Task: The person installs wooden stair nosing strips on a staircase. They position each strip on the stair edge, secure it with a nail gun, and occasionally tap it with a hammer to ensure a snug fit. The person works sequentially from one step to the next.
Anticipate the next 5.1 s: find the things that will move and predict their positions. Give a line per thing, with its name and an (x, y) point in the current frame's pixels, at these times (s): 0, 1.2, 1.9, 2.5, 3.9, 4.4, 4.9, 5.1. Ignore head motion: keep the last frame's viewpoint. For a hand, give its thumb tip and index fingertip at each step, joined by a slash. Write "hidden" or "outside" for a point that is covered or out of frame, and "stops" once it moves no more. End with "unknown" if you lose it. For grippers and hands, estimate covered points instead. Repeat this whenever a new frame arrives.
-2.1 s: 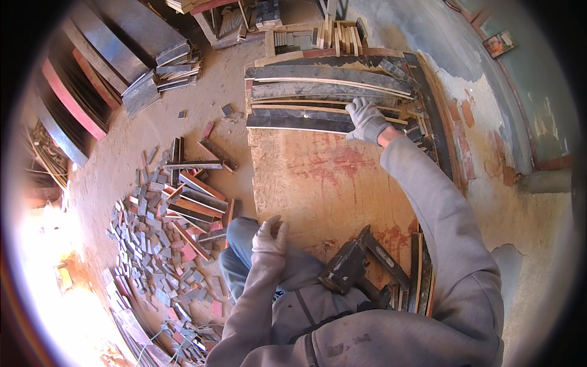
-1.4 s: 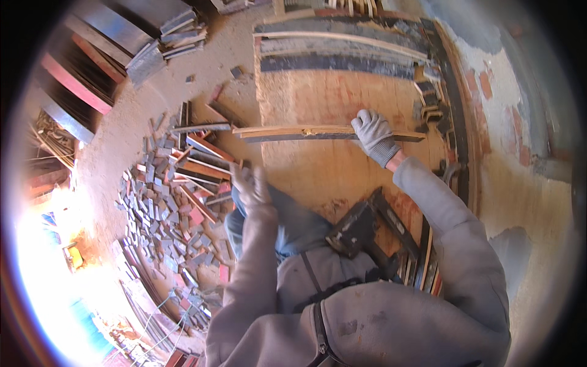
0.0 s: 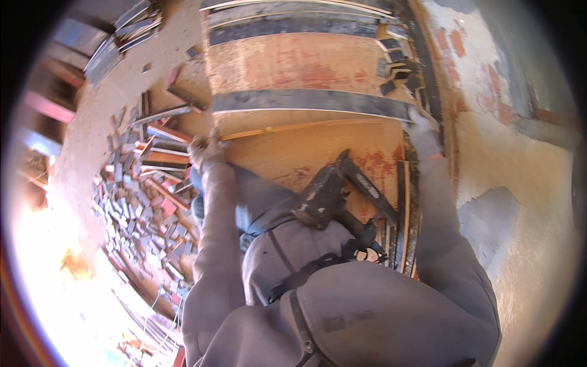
pair of dark plywood strips: (310, 108) (309, 135) (309, 135) (298, 136) (306, 142) (302, 138) (307, 134) (312, 131)
left hand: (216, 129)/(203, 137) (212, 148)/(206, 145) (211, 154)/(204, 151) (217, 152)/(208, 149) (203, 160)/(196, 155) (227, 150)/(200, 139) (308, 148)/(303, 124) (314, 142)/(308, 124)
right hand: (411, 106)/(405, 104) (390, 126)/(391, 122) (391, 121)/(391, 117) (396, 123)/(395, 122) (386, 128)/(387, 123) stops

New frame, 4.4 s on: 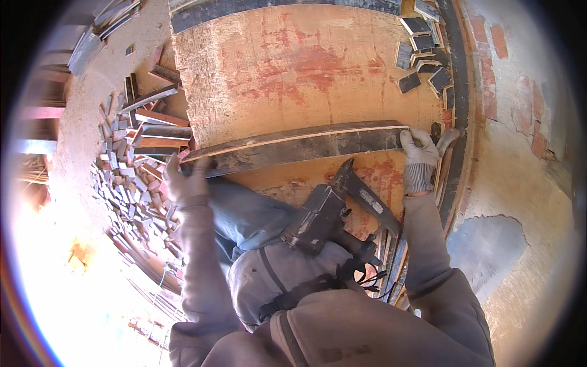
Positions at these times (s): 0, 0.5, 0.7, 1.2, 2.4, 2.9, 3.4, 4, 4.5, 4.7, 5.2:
nail gun: (330, 216) (330, 216) (330, 216) (330, 216) (450, 179) (432, 180) (412, 179) (397, 183) (412, 197) (411, 197) (396, 192)
pair of dark plywood strips: (295, 147) (301, 144) (306, 142) (314, 141) (312, 142) (313, 142) (304, 143) (293, 143) (322, 138) (339, 139) (337, 139)
left hand: (209, 158)/(178, 149) (304, 158)/(297, 131) (310, 154)/(304, 132) (304, 140)/(302, 132) (304, 139)/(301, 134) (308, 138)/(303, 134) (311, 137)/(306, 135) (204, 146)/(190, 150) (216, 143)/(223, 152) (238, 145)/(241, 152) (239, 143)/(240, 148)
right hand: (403, 132)/(406, 128) (402, 132)/(405, 128) (401, 132)/(403, 128) (346, 237)/(367, 201) (433, 198)/(435, 213) (413, 202)/(418, 219) (392, 206)/(394, 221) (382, 205)/(380, 217) (392, 215)/(392, 226) (390, 218)/(393, 233) (372, 213)/(372, 212)

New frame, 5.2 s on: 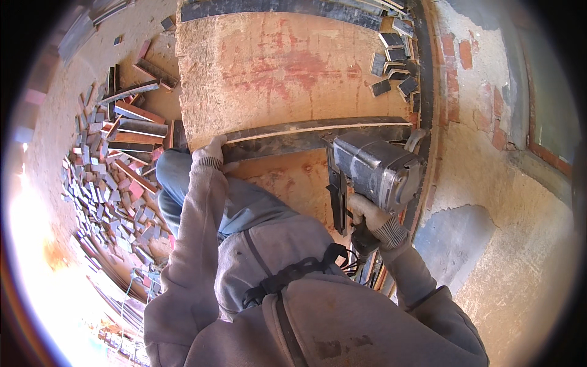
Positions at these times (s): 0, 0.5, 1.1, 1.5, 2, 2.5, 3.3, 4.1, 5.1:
nail gun: (370, 176) (351, 181) (336, 184) (310, 192) (313, 192) (311, 197) stops
pair of dark plywood strips: (314, 136) (313, 136) (320, 131) (341, 125) (346, 126) (345, 126) (107, 98) (142, 101) (142, 101)
pair of plywood strips with yellow lettering: hidden hidden hidden hidden hidden hidden outside outside (276, 105)
black plywood strip with yellow lettering: hidden hidden hidden hidden hidden hidden hidden outside (269, 95)
left hand: (223, 134)/(222, 140) (228, 139)/(226, 145) (235, 142)/(238, 144) (257, 148)/(264, 150) (257, 146)/(269, 151) (261, 149)/(264, 152) (118, 196)/(123, 182) (225, 161)/(219, 155) (182, 97)/(162, 93)
right hand: (348, 197)/(348, 198) (335, 204)/(335, 204) (319, 207)/(323, 212) (302, 217)/(308, 218) (306, 218)/(309, 215) (307, 220)/(308, 220) (317, 206)/(332, 195) (327, 1)/outside (363, 131)/(380, 112)

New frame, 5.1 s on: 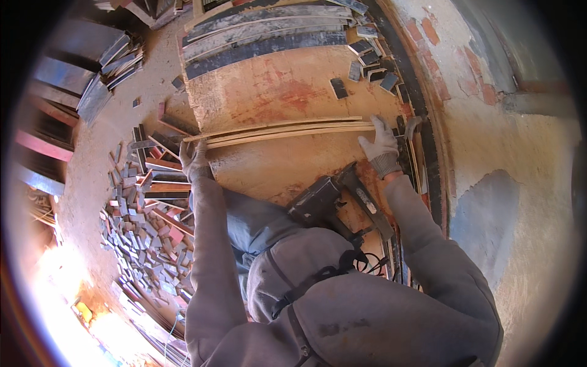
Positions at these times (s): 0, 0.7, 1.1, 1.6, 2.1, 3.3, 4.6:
pair of plywood strips with yellow lettering: (283, 133) (286, 136) (291, 130) (307, 124) (307, 158) (292, 163) (291, 164)
black plywood strip with yellow lettering: (275, 126) (281, 129) (278, 113) stops
left hand: (203, 141)/(185, 140) (208, 145)/(194, 143) (208, 145)/(197, 143) (207, 145)/(202, 150) (208, 165)/(202, 160) (199, 167)/(194, 164) (191, 177)/(187, 177)
right hand: (363, 136)/(372, 114) (371, 119)/(373, 115) (375, 113)/(378, 113) (416, 128)/(411, 126) (413, 150)/(407, 147) (378, 152)/(377, 146) (370, 145)/(371, 140)

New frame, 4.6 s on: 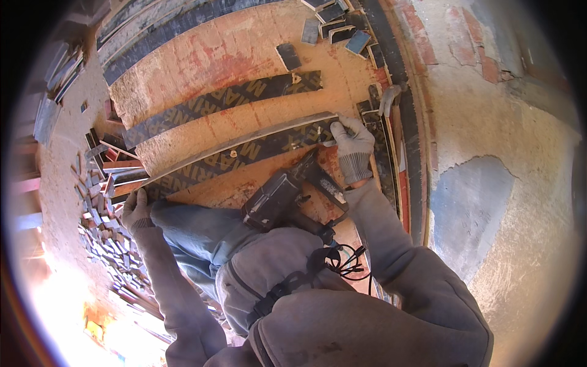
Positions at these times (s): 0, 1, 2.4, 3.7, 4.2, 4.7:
nail gun: (283, 200) (283, 200) (366, 195) (362, 158) (333, 161) (338, 166)
pair of plywood strips with yellow lettering: (242, 154) (247, 149) (254, 147) (251, 150) (238, 155) (234, 155)
left hand: (140, 189)/(138, 189) (248, 146)/(244, 138) (251, 140)/(247, 139) (253, 140)/(248, 140) (255, 139)/(249, 138) (172, 153)/(151, 158)
right hand: (335, 123)/(336, 115) (333, 119)/(337, 117) (350, 214)/(351, 193) (362, 192)/(362, 205) (339, 198)/(348, 211) (340, 193)/(341, 208)

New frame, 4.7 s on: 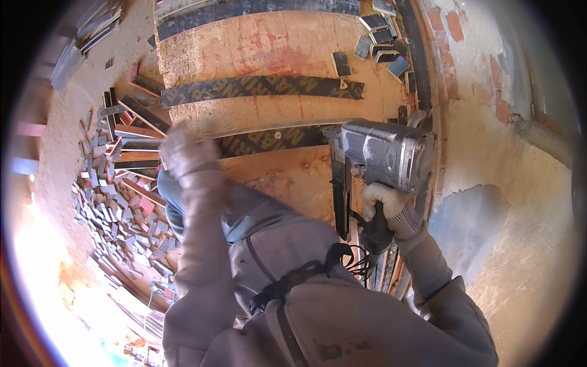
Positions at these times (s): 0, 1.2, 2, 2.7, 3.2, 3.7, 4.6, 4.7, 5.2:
nail gun: (378, 163) (369, 170) (381, 172) (351, 163) (336, 171) (337, 172) (313, 186) (309, 185) (316, 186)
pair of plywood strips with yellow lettering: (271, 139) (288, 138) (314, 123) (312, 124) (317, 127) (321, 128) (162, 121) (143, 119) (118, 107)
left hand: (210, 122)/(185, 123) (200, 142)/(199, 146) (235, 150)/(235, 149) (253, 165)/(248, 154) (255, 152)/(256, 153) (254, 149)/(259, 151) (97, 211)/(102, 200) (97, 217)/(102, 205) (160, 147)/(146, 141)
right hand: (367, 190)/(366, 205) (357, 197)/(353, 209) (365, 199)/(366, 210) (338, 195)/(338, 195) (327, 207)/(326, 207) (323, 209)/(321, 198) (323, 208)/(333, 186) (325, 199)/(332, 185) (311, 16)/outside

